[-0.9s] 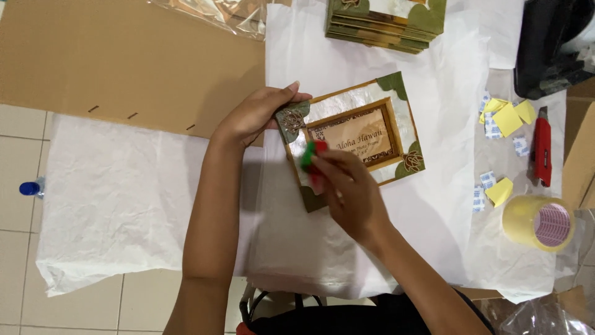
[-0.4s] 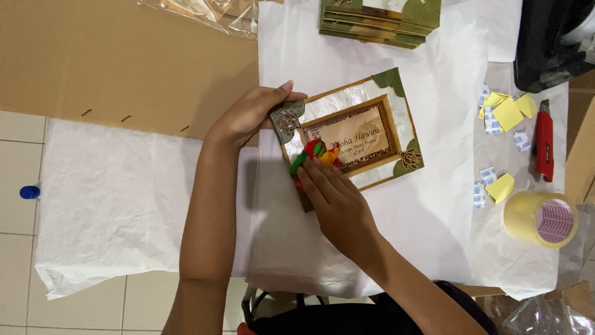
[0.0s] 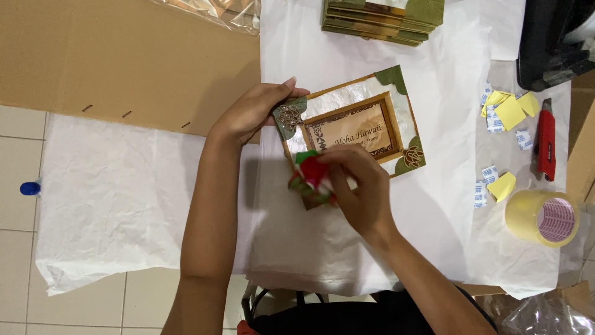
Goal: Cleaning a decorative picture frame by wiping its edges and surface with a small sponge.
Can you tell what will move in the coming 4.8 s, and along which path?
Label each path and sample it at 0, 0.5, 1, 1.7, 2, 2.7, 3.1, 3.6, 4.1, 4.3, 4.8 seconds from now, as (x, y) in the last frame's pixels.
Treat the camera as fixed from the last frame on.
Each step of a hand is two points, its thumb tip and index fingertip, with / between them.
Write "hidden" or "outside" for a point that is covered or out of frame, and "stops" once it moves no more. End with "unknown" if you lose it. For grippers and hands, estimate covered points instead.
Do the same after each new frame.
green and white decorative picture frame: (350, 136) (351, 135) (352, 136) (354, 136) (354, 137) (362, 147) stops
small red and green sponge: (311, 174) (307, 153) (306, 156) (316, 188) (334, 180) (343, 182) (324, 186) (359, 155) (388, 144) (376, 145) (367, 142)
left hand: (293, 78)/(307, 93) (296, 79)/(309, 95) (301, 102)/(310, 94) (306, 101)/(316, 94) (305, 104)/(315, 95) (315, 114)/(323, 99) stops
right hand: (331, 163)/(316, 159) (304, 178)/(298, 161) (315, 171)/(308, 163) (324, 201)/(317, 198) (343, 189)/(338, 183) (349, 193)/(346, 187) (331, 195)/(328, 193) (359, 164)/(356, 163) (389, 150)/(387, 150) (375, 150)/(372, 152) (366, 151)/(362, 147)

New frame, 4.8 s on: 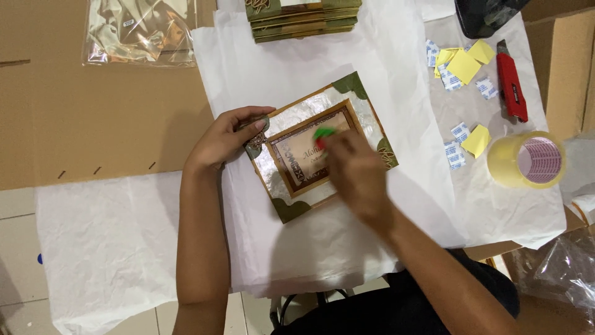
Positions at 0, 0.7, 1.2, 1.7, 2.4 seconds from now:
small red and green sponge: (324, 138) (299, 149) (331, 139) (300, 160) (315, 134)
left hand: (267, 127)/(275, 112) (268, 127)/(277, 112) (270, 125)/(279, 111) (267, 122)/(276, 112) (267, 102)/(276, 116)
right hand: (325, 146)/(319, 143) (304, 173)/(295, 156) (346, 145)/(333, 133) (307, 176)/(299, 168) (307, 170)/(303, 144)

